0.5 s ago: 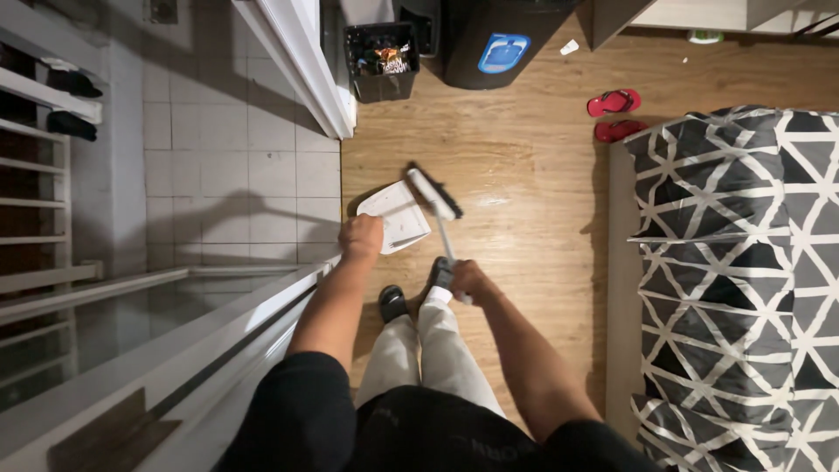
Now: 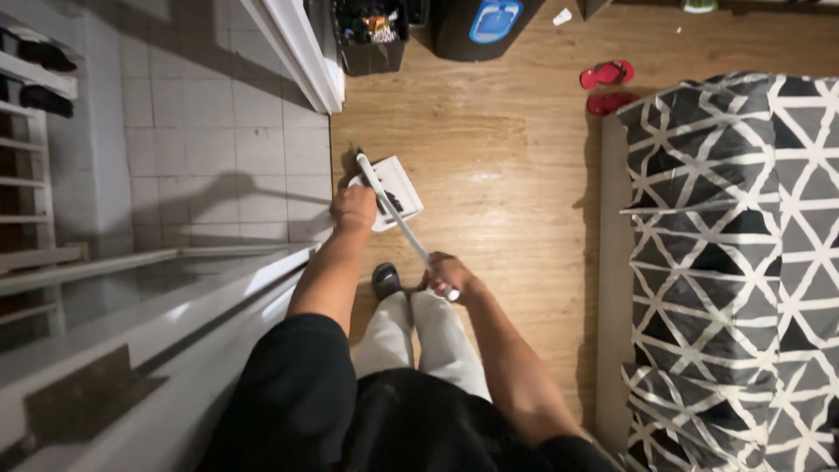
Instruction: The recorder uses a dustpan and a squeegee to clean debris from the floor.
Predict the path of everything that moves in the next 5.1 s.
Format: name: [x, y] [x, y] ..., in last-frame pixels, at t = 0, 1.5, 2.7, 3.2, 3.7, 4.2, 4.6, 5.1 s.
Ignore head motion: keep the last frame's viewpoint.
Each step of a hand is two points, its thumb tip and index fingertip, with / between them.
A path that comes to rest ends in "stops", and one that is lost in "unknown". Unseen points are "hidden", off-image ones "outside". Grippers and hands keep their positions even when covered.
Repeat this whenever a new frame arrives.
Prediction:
white long-handled dustpan: [388, 194] [356, 209] [346, 207] [309, 175] [306, 169] [295, 163] [291, 162] [287, 160]
white-handled squeegee broom: [393, 214] [423, 232] [409, 223] [434, 176] [340, 181] [331, 167] [370, 135] [309, 164]
left hand: [365, 202]/[366, 202] [337, 212]/[339, 214] [314, 200]/[315, 201] [287, 182]/[289, 184] [276, 174]/[279, 179] [256, 164]/[259, 166] [261, 157]/[264, 160] [266, 148]/[268, 149]
right hand: [437, 259]/[431, 262] [436, 276]/[431, 282] [474, 264]/[475, 272] [457, 230]/[456, 226] [378, 221]/[383, 232] [391, 213]/[383, 209] [395, 195]/[393, 193] [358, 207]/[363, 212]

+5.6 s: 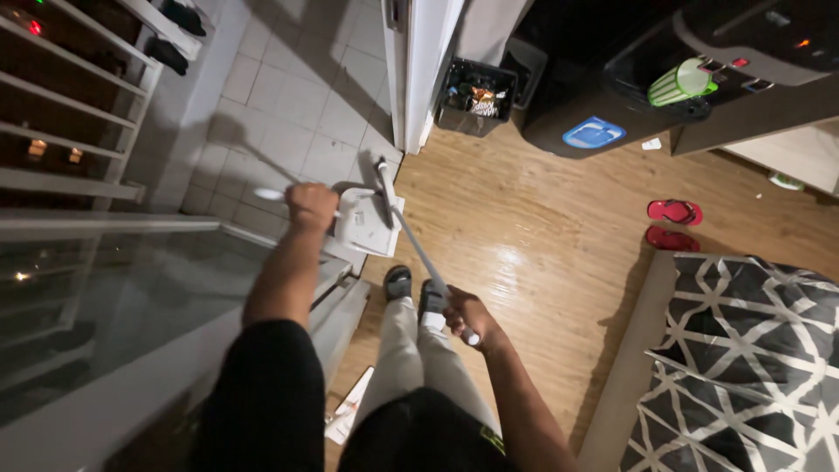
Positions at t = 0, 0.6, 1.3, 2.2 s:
white long-handled dustpan: [366, 220] [332, 193] [326, 200] [330, 193]
white-handled squeegee broom: [406, 231] [422, 218] [356, 264] [379, 230]
left hand: [324, 203]/[324, 203] [290, 190]/[291, 191] [275, 198]/[277, 201] [298, 185]/[298, 187]
right hand: [453, 299]/[446, 291] [455, 283]/[454, 273] [426, 311]/[428, 324] [444, 283]/[436, 273]

